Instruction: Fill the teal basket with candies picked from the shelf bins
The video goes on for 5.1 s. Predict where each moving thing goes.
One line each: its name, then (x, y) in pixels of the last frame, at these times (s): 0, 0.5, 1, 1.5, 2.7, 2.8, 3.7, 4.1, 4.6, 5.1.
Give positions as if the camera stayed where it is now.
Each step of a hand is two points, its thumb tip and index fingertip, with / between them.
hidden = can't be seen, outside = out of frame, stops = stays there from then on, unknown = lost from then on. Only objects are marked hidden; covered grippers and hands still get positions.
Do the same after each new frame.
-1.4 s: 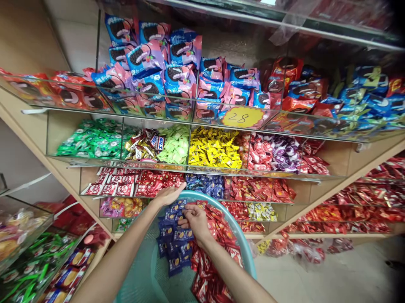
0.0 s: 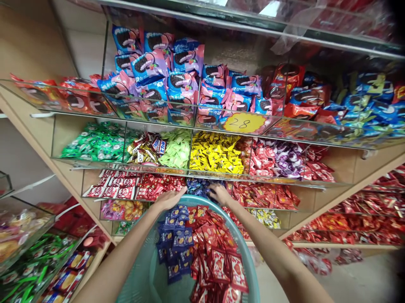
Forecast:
teal plastic basket: (187, 260) (186, 263) (185, 266) stops
small blue candy packet: hidden (207, 190) (196, 199) (187, 215) (186, 233) (186, 235) (179, 239) (179, 238) (178, 244) (177, 245)
right hand: (210, 192)/(207, 190) (210, 192)/(208, 192) (201, 199)/(200, 197) (192, 219)/(188, 211) (186, 240)/(187, 228) (185, 240)/(188, 227) (184, 229)/(192, 230) (185, 227)/(192, 229) (185, 232)/(191, 233) (186, 233)/(192, 235)

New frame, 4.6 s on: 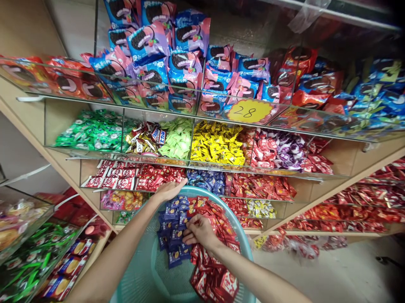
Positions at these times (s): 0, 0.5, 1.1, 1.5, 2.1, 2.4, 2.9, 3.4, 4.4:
small blue candy packet: hidden hidden hidden hidden (203, 192) (198, 190) (196, 194) (197, 190) (186, 194)
right hand: (185, 221)/(191, 222) (186, 222)/(192, 224) (221, 187)/(222, 187) unknown

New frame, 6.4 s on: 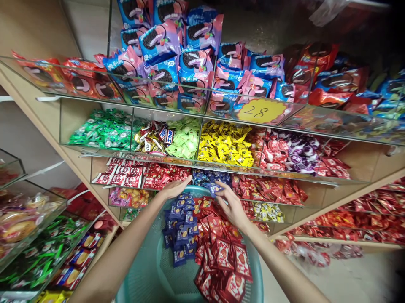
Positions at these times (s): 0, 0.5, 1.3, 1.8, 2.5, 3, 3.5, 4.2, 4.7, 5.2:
small blue candy packet: (215, 189) (200, 202) (189, 216) hidden hidden hidden hidden hidden hidden hidden
right hand: (220, 197)/(216, 197) (208, 213)/(203, 212) (193, 224)/(190, 224) (184, 225)/(182, 226) (182, 225)/(183, 226) (176, 230)/(182, 226) (178, 234)/(183, 230) (168, 261)/(162, 255) (181, 223)/(176, 211) (176, 233)/(177, 233)

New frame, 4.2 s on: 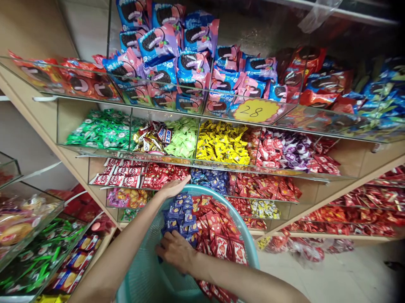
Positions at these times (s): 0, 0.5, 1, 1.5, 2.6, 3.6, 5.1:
small blue candy packet: hidden (186, 273) (186, 273) (186, 273) hidden (180, 232) (180, 221)
right hand: (168, 260)/(162, 253) (181, 221)/(176, 210) (175, 231)/(177, 231) (177, 223)/(179, 224) (175, 285)/(178, 284) (184, 227)/(188, 232) (182, 226)/(182, 218)

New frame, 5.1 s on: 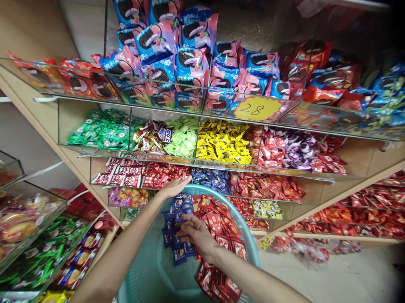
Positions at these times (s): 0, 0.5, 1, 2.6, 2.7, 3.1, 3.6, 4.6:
right hand: (182, 226)/(182, 218) (179, 220)/(183, 220) (175, 226)/(182, 225) (223, 189)/(221, 180) (222, 188)/(221, 180) (223, 186)/(221, 182) (224, 193)/(221, 182) (174, 209)/(172, 208)

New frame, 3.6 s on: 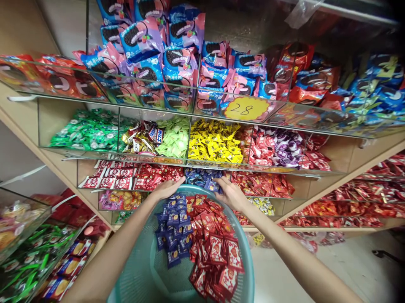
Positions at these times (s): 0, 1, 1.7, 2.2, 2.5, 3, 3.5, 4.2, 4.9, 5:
small blue candy packet: hidden hidden hidden hidden hidden hidden (208, 178) (187, 195) (178, 198) (178, 199)
right hand: (217, 193)/(213, 182) (167, 211)/(165, 210) (167, 211)/(166, 212) (165, 213)/(162, 211) (185, 202)/(178, 198) (203, 170)/(204, 170) (208, 172)/(210, 173) (187, 191)/(191, 191) (181, 193)/(185, 190) (180, 192)/(184, 191)

